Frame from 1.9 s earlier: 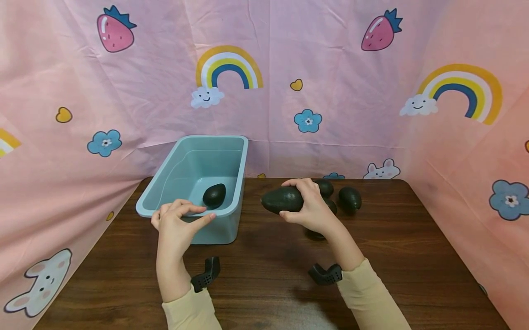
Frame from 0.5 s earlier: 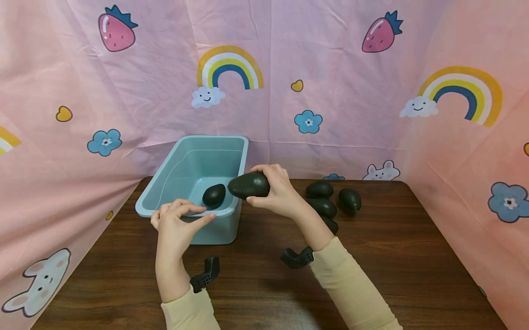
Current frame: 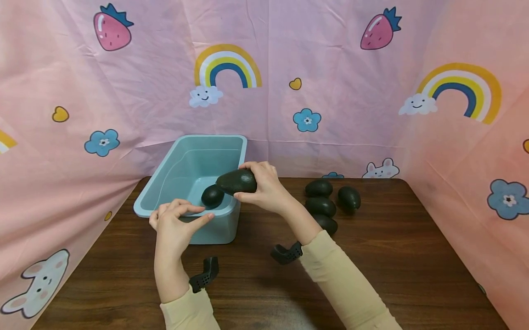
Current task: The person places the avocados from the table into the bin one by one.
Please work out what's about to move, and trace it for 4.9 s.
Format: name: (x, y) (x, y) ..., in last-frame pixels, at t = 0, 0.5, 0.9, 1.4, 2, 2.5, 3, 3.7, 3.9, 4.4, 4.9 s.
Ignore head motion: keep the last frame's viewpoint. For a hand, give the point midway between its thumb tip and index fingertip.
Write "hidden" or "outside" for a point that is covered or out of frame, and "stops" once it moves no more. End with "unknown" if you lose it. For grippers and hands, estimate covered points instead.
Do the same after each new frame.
dark green avocado: (237, 182) (230, 182) (222, 181) (211, 189) (210, 188) hidden hidden hidden hidden hidden hidden
right hand: (229, 182) (222, 182) (215, 180) (205, 186) stops

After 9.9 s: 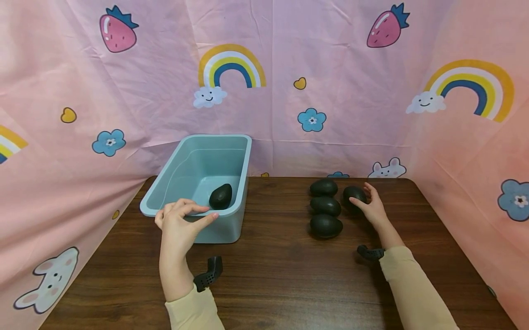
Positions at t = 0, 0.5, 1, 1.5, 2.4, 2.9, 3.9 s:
right hand: (350, 189) (346, 192) (346, 193) (346, 196) (346, 198) (346, 200) (344, 203)

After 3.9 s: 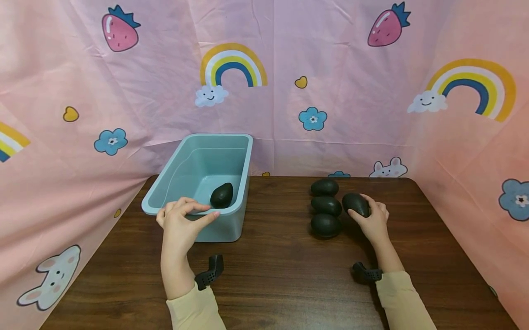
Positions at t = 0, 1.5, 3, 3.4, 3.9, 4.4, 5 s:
dark green avocado: (356, 205) (361, 193) (331, 185) (318, 182) (306, 180) (289, 177) (268, 176)
right hand: (346, 202) (350, 188) (320, 181) (308, 179) (293, 177) (277, 175) (257, 174)

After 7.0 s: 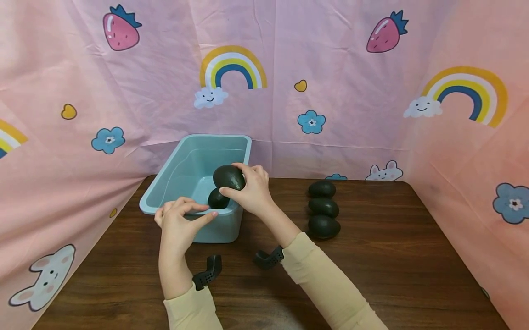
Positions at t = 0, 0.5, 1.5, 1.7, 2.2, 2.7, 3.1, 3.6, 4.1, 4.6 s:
right hand: (219, 176) (213, 178) (210, 180) (211, 180) (215, 182) (222, 186) (229, 191) (242, 193) (257, 196) (273, 197)

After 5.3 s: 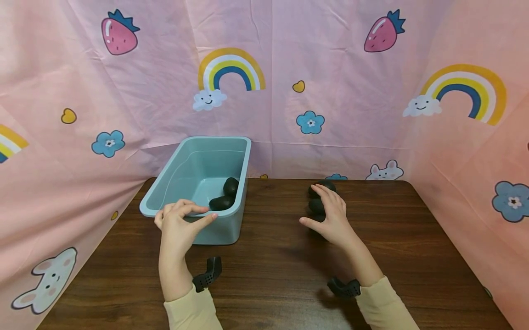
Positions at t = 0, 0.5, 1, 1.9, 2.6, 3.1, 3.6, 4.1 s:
right hand: (297, 202) (305, 206) (310, 211) (315, 220) (316, 224) (314, 226) stops

